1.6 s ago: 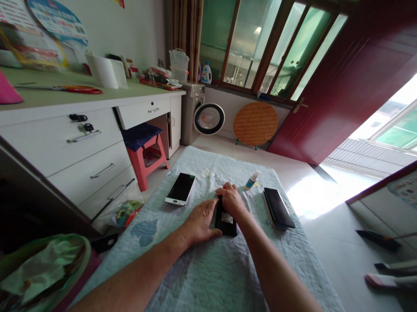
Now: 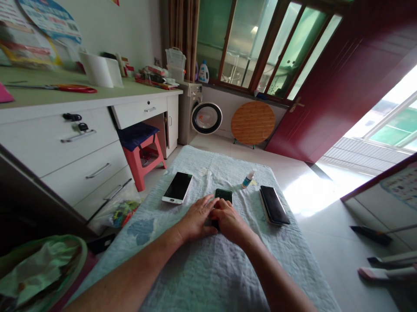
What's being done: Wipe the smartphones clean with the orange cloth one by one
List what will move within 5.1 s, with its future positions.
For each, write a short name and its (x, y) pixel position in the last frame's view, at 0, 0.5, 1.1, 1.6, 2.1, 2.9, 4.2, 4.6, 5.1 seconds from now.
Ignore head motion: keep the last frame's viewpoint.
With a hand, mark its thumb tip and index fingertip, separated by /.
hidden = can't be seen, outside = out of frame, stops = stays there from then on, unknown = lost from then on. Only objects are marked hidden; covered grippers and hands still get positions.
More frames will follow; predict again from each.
orange cloth: (216, 205) (215, 232) (225, 235) (215, 231) (235, 242) (229, 220) (230, 235) (215, 229) (223, 237)
left hand: (216, 232)/(219, 199) (212, 236)/(221, 210) (210, 227)/(221, 210) (212, 226)/(220, 209) (209, 230)/(221, 209) (210, 231)/(220, 209) (210, 230)/(220, 210) (213, 226)/(220, 209) (209, 223)/(220, 209)
right hand: (214, 220)/(210, 222) (216, 230)/(211, 238) (229, 236)/(228, 246) (215, 229)/(213, 232) (237, 232)/(232, 234) (233, 227)/(224, 223) (232, 233)/(224, 238) (217, 227)/(215, 230) (225, 235)/(223, 242)

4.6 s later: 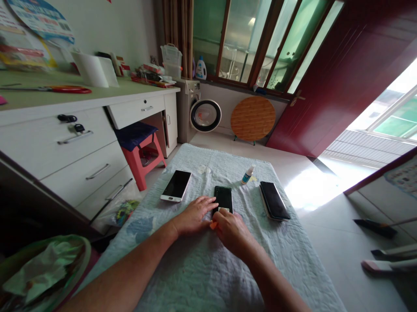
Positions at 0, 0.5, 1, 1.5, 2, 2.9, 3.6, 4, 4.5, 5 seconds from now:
orange cloth: (214, 225) (222, 233) (216, 228) (211, 232) (211, 233) (226, 229) (218, 225) (233, 225) (217, 221) (226, 199)
left hand: (212, 223)/(219, 206) (208, 220)/(220, 206) (208, 222)/(219, 206) (209, 221)/(219, 206) (208, 221)/(219, 206) (210, 226)/(219, 206) (213, 221)/(219, 206) (214, 228)/(219, 205) (218, 230)/(219, 205) (217, 230)/(219, 204)
right hand: (216, 224)/(215, 226) (224, 232)/(222, 238) (220, 226)/(217, 227) (212, 229)/(211, 232) (215, 233)/(211, 237) (227, 226)/(226, 232) (216, 224)/(216, 228) (235, 224)/(234, 229) (222, 220)/(217, 226) (229, 203)/(223, 200)

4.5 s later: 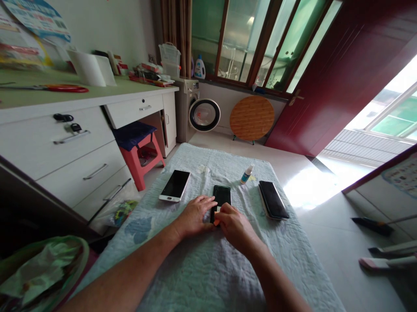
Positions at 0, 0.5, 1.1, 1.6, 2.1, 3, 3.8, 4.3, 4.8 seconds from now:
orange cloth: (216, 220) (225, 199) (214, 211) (229, 196) (220, 208) (216, 196) (218, 187) (229, 195) (219, 224)
left hand: (217, 230)/(218, 205) (216, 230)/(218, 203) (216, 229)/(218, 197) (214, 230)/(217, 203) (217, 230)/(219, 203) (216, 229)/(215, 192) (217, 231)/(220, 201) (217, 230)/(219, 204) (215, 227)/(219, 204)
right hand: (221, 220)/(216, 226) (228, 203)/(222, 200) (217, 214)/(210, 215) (234, 202)/(227, 201) (225, 212)/(218, 215) (219, 198)/(213, 199) (221, 190)/(216, 192) (231, 199)/(227, 200) (224, 226)/(220, 232)

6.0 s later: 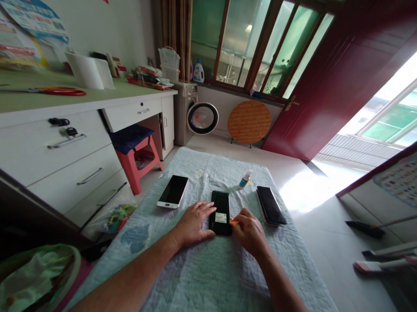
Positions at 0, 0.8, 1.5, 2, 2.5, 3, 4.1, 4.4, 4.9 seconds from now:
orange cloth: (233, 223) (242, 221) hidden hidden (254, 230) stops
black smartphone with white sticker: (220, 212) (220, 212) (220, 212) (220, 212) (220, 212) (220, 211) (219, 210) (225, 206) (228, 207)
left hand: (212, 235)/(217, 210) (213, 235)/(217, 210) (212, 235)/(216, 210) (213, 234)/(214, 208) (214, 234)/(214, 209) (216, 229)/(217, 210) (217, 217)/(223, 212) (226, 227)/(228, 205) (233, 237)/(228, 201)
right hand: (237, 224)/(235, 231) (243, 219)/(239, 218) (241, 218)/(239, 219) (241, 218)/(241, 216) (233, 220)/(227, 222) (229, 221)/(227, 211) (216, 230)/(214, 214) (223, 220)/(235, 201) (219, 224)/(234, 201)

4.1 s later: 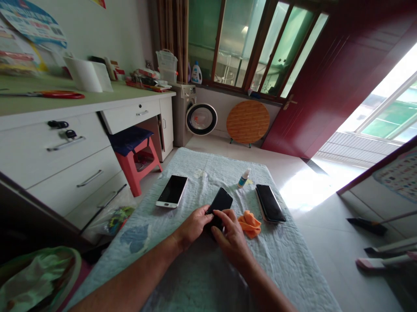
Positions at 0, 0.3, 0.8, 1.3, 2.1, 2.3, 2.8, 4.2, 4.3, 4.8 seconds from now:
black smartphone with white sticker: (218, 208) (224, 204) (227, 205) (253, 197) (270, 199) stops
white smartphone: (173, 191) (173, 191) (173, 191) (173, 191) (173, 191) (173, 191) (173, 191) (175, 189) (175, 189) (199, 197)
left hand: (216, 215)/(222, 210) (224, 224)/(226, 203) (232, 233)/(226, 199) (226, 235)/(226, 208) (223, 234)/(227, 217) (223, 234)/(228, 218) (222, 233)/(228, 220) (179, 195)/(164, 179) (179, 194)/(164, 178) (199, 205)/(193, 186)
right hand: (215, 228)/(213, 212) (222, 217)/(234, 199) (218, 222)/(233, 199) (245, 211)/(263, 192) (266, 207)/(283, 197) (266, 207)/(282, 198) (266, 207)/(282, 198) (236, 218)/(237, 209) stops

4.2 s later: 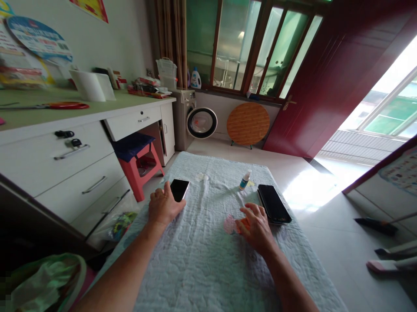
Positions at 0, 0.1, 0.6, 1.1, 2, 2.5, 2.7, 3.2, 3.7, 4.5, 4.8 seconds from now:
orange cloth: (244, 224) (244, 224) (244, 224) (243, 227) (247, 225) (228, 218) (228, 219) (221, 218) (219, 218) (224, 219) (212, 223)
white smartphone: (177, 192) (177, 192) (201, 200) (211, 212) (221, 217) stops
left hand: (182, 198)/(166, 183) (181, 198)/(166, 182) (201, 208)/(195, 190) (212, 223)/(208, 203) (217, 239)/(221, 210) (216, 238)/(221, 212) (217, 238)/(222, 212) (217, 238)/(221, 212) (218, 238)/(221, 213) stops
right hand: (239, 220)/(239, 211) (238, 221)/(239, 211) (237, 223)/(238, 211) (242, 231)/(236, 213) (241, 219)/(241, 216) (233, 220)/(225, 218) (234, 222)/(226, 218) (226, 220)/(220, 220) (226, 222)/(218, 225) (234, 223)/(226, 228) (219, 231)/(213, 236)

